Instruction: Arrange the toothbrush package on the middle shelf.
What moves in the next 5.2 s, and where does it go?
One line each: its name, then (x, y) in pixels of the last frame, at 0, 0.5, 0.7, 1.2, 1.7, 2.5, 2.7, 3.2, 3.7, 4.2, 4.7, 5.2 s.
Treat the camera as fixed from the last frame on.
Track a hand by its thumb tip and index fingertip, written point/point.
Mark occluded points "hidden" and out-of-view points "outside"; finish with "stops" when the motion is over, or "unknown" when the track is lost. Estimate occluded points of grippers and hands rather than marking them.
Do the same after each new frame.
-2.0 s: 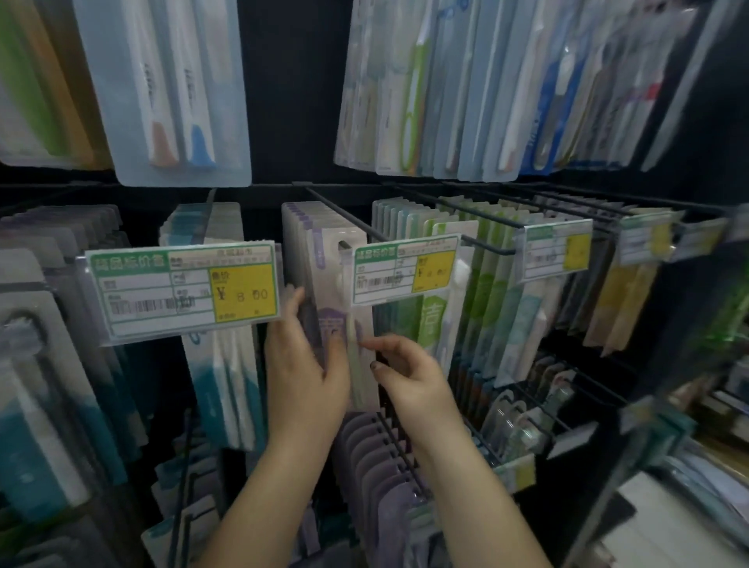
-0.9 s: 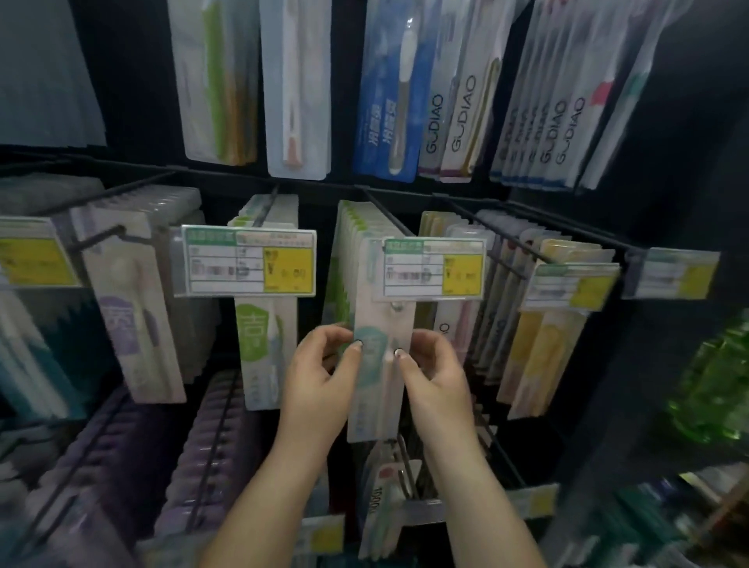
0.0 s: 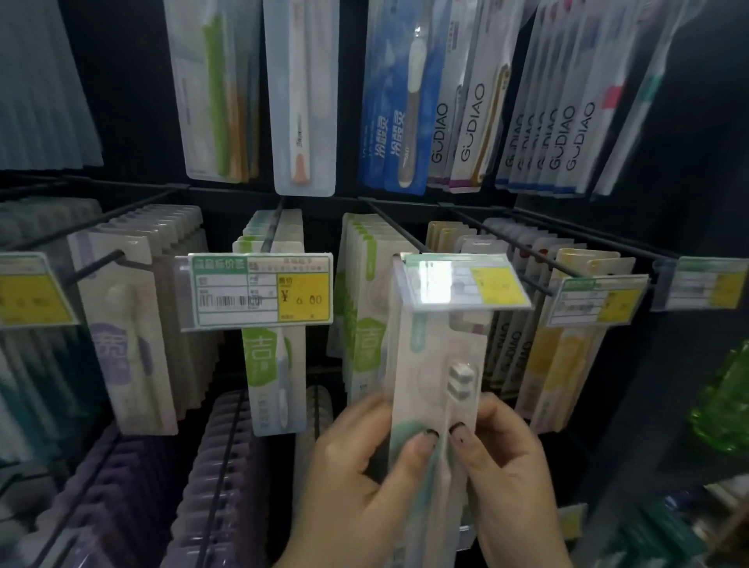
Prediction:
teal-label toothbrush package: (435, 427) (382, 471) (369, 458) (424, 454) (436, 447) (443, 440) (456, 438) (454, 430) (461, 432) (460, 431) (456, 417) (441, 388)
green-label toothbrush package: (276, 340) (276, 340) (276, 340) (273, 345) (244, 379) (311, 415) (350, 367) (380, 359) (373, 335) stops
green-label toothbrush package: hidden hidden hidden hidden hidden (265, 340) (265, 340) (265, 340) (265, 340) (276, 342) (274, 363) (264, 400)
left hand: (434, 424)/(450, 401) (315, 430)/(329, 423) (257, 372)/(244, 344) (255, 345)/(259, 350) (212, 366)/(226, 381) (308, 386)/(313, 391) (343, 343)/(348, 360) (374, 343)/(377, 353) (335, 352)/(335, 337) (265, 336)/(265, 325) (263, 361)/(279, 361) (255, 395)/(264, 392)
right hand: (457, 445)/(442, 435) (406, 466)/(394, 452) (396, 459)/(384, 437) (460, 444)/(445, 423) (479, 446)/(457, 416) (477, 438)/(463, 417) (477, 407)/(466, 422) (485, 439)/(469, 414) (479, 407)/(469, 424) (479, 419)/(473, 425) (475, 400)/(467, 406) (472, 362)/(458, 365)

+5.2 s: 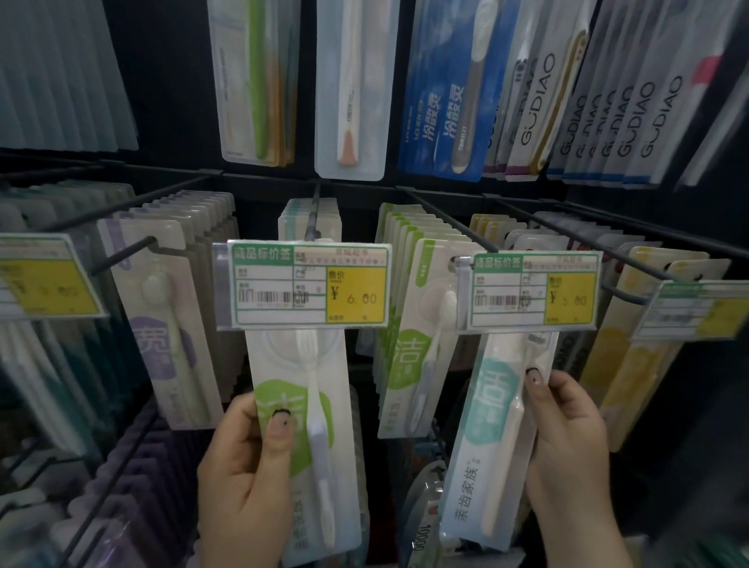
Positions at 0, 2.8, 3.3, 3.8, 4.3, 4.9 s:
teal-label toothbrush package: (501, 404) (486, 418) (487, 424) (488, 422) (488, 420) (498, 435)
green-label toothbrush package: (304, 410) (297, 421) (411, 371) (427, 358) (431, 360) (443, 393)
left hand: (293, 402)/(303, 398) (319, 371)/(318, 328) (437, 259)/(397, 251) (428, 240)/(415, 242) (438, 257)/(437, 261) (476, 294)/(487, 276)
right hand: (537, 376)/(512, 375) (515, 401)/(495, 394) (515, 405)/(494, 395) (511, 400)/(494, 397) (515, 399)/(495, 393) (518, 405)/(499, 400)

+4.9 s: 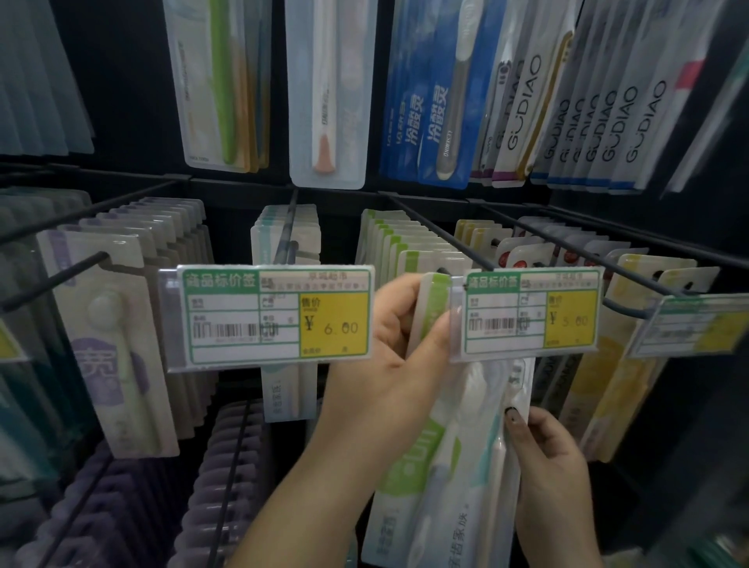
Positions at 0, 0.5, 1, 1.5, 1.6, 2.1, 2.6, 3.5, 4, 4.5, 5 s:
teal-label toothbrush package: (491, 457) (490, 463) (500, 474) hidden hidden hidden hidden (519, 437) (506, 445) (517, 464) (499, 501)
green-label toothbrush package: (435, 427) (455, 422) (457, 438) (490, 450) (483, 451) (472, 451) (491, 451) (458, 429) (418, 396) (423, 370) (423, 370)
left hand: (468, 313)/(479, 293) (520, 309)/(517, 296) (524, 307)/(508, 307) (498, 279)/(498, 278) (504, 284)/(502, 278) (512, 299)/(504, 289) (526, 295)/(506, 287) (482, 277)/(472, 266) (452, 265)/(439, 245) (455, 370)/(447, 359) (471, 439)/(479, 422)
right hand: (513, 427)/(491, 417) (514, 428)/(490, 417) (503, 409)/(492, 420) (494, 399)/(483, 413) (490, 414)/(487, 417) (496, 409)/(489, 420) (505, 418)/(497, 428) (517, 419)/(495, 419) (518, 400)/(510, 423) (558, 446)/(522, 421) (526, 472)/(498, 458)

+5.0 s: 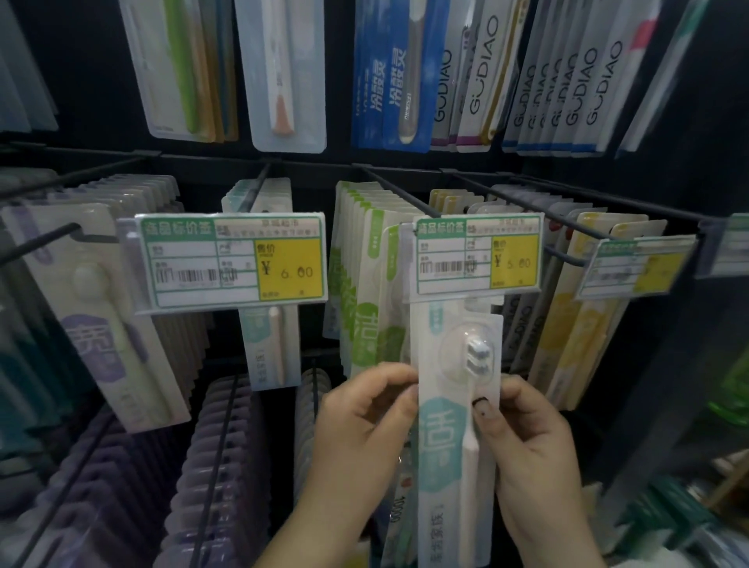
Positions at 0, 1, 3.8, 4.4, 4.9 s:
teal-label toothbrush package: (459, 433) (227, 433) hidden hidden (263, 332)
teal-label toothbrush package: hidden (427, 417) (423, 413) (415, 401) (364, 393)
left hand: (435, 382)/(443, 368) (222, 319)/(236, 312) unknown
right hand: (479, 402)/(461, 399) (447, 406)/(434, 416) (423, 403)/(427, 408) (415, 376)/(423, 397) (364, 384)/(377, 395)

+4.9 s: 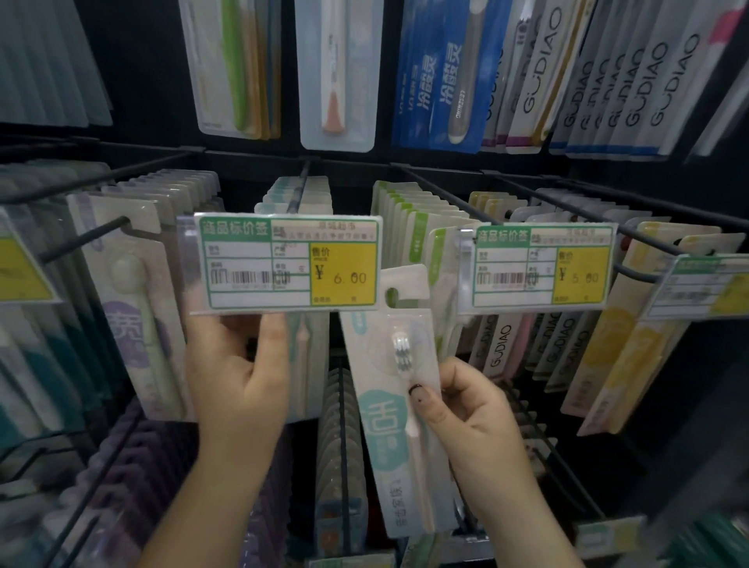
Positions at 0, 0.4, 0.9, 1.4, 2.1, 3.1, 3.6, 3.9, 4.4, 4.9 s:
teal-label toothbrush package: (400, 404) (332, 419) (306, 433) (306, 440) (303, 418) (306, 423) (302, 363) (302, 332) stops
left hand: (276, 297)/(266, 269) (281, 292)/(304, 287) (249, 287)/(277, 267) (257, 292)/(289, 260) (230, 257)/(257, 254) unknown
right hand: (401, 394)/(414, 406) (329, 392)/(346, 409) (314, 408)/(331, 420) (315, 421)/(346, 439) (296, 391)/(334, 411) (309, 388)/(312, 412) (307, 330)/(309, 354) (310, 320)/(302, 332) (322, 407)/(338, 350) (663, 392)/(666, 373)

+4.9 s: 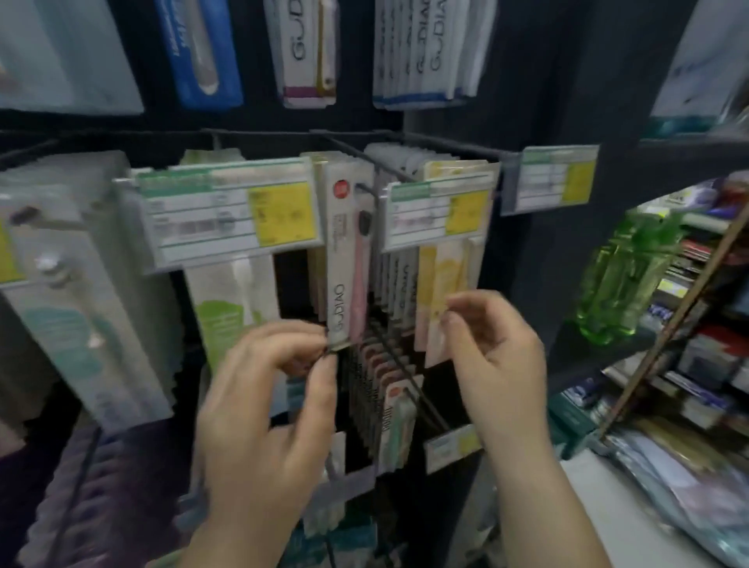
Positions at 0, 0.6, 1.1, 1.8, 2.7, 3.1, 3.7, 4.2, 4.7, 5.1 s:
bunch of yellow toothbrush packages: (451, 269) (449, 269) (460, 289) (518, 319) (462, 338) (409, 360) (349, 362) (338, 310) (320, 306) (335, 306)
pink GUDIAO toothbrush package: (348, 258) (348, 258) (348, 258) (348, 258) (348, 258) (348, 258) (353, 230) (368, 250) (421, 305) (458, 325)
left hand: (329, 353)/(337, 346) (442, 257)/(446, 252) (467, 263)/(476, 269) (502, 285)/(533, 282) (480, 328)/(492, 302) (427, 349)/(426, 333) (356, 354)/(360, 345) (344, 306)/(354, 294) (327, 300)/(333, 293) (340, 308)/(346, 294)
right hand: (443, 312)/(438, 295) (457, 278)/(463, 244) (466, 287)/(463, 266) (526, 304)/(529, 286) (468, 335)/(470, 306) (411, 367)/(416, 338) (336, 283)/(359, 250) (364, 280)/(363, 272) (415, 314)/(404, 295) (456, 333)/(432, 309)

